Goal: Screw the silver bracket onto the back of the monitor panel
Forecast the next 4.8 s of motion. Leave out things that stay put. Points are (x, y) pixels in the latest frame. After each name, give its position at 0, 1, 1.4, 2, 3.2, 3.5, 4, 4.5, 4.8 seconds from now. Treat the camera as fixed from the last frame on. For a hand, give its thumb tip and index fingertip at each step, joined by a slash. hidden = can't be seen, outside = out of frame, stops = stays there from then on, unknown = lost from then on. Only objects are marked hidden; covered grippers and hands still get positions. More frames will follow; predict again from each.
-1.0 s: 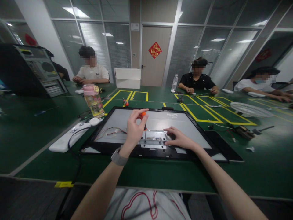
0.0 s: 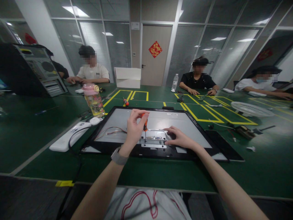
left hand: (146, 114)/(148, 114) (141, 111)/(146, 112) (145, 113)/(149, 114) (143, 112)/(148, 113) (144, 113)/(149, 111) (143, 113)/(149, 113) (141, 113)/(145, 109) (145, 114)/(147, 111) (140, 113)/(146, 108)

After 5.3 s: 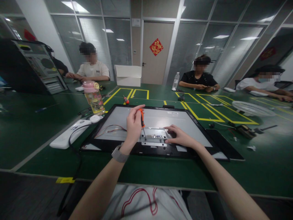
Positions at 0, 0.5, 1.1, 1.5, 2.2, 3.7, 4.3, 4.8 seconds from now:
left hand: (140, 111)/(144, 107) (141, 110)/(146, 108) (142, 111)/(146, 110) (142, 111)/(146, 110) (144, 111)/(146, 109) (144, 111)/(149, 110) (144, 110)/(148, 111) (146, 112)/(149, 112)

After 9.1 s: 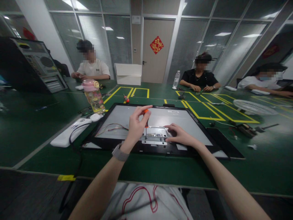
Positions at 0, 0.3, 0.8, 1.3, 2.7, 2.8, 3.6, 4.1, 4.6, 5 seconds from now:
left hand: (149, 111)/(152, 107) (146, 111)/(151, 105) (150, 113)/(152, 107) (146, 111)/(152, 106) (149, 111)/(151, 106) (147, 110)/(151, 106) (146, 110)/(150, 105) (143, 108)/(148, 103) (146, 112)/(148, 102) (149, 112)/(152, 107)

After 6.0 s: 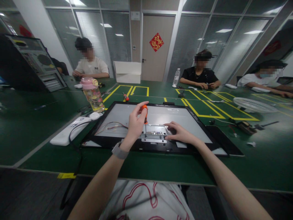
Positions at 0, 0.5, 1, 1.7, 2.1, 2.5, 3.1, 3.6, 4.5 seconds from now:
left hand: (145, 109)/(149, 103) (145, 109)/(149, 104) (147, 109)/(149, 105) (147, 110)/(149, 104) (147, 109)/(147, 103) (151, 112)/(151, 105) (147, 109)/(149, 104) (147, 109)/(152, 106) (150, 110)/(150, 108)

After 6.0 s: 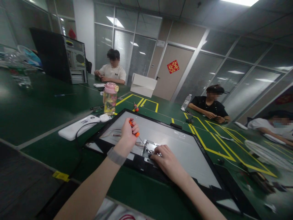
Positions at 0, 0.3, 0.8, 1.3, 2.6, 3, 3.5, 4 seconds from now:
orange and black screwdriver: (136, 133) (136, 133) (136, 134) (135, 134) (135, 134) (137, 134) (143, 125) (162, 139)
left hand: (133, 119)/(131, 120) (133, 119)/(131, 120) (132, 120)/(130, 120) (132, 119)/(130, 121) (132, 119)/(129, 121) (132, 119)/(131, 120) (138, 114)/(137, 113) (164, 130)/(159, 125)
right hand: (154, 158)/(151, 160) (153, 155)/(154, 158) (154, 151)/(155, 154) (148, 160)/(148, 160) (150, 158)/(151, 162) (150, 158)/(150, 161) (154, 161)/(151, 161) (171, 165)/(169, 149)

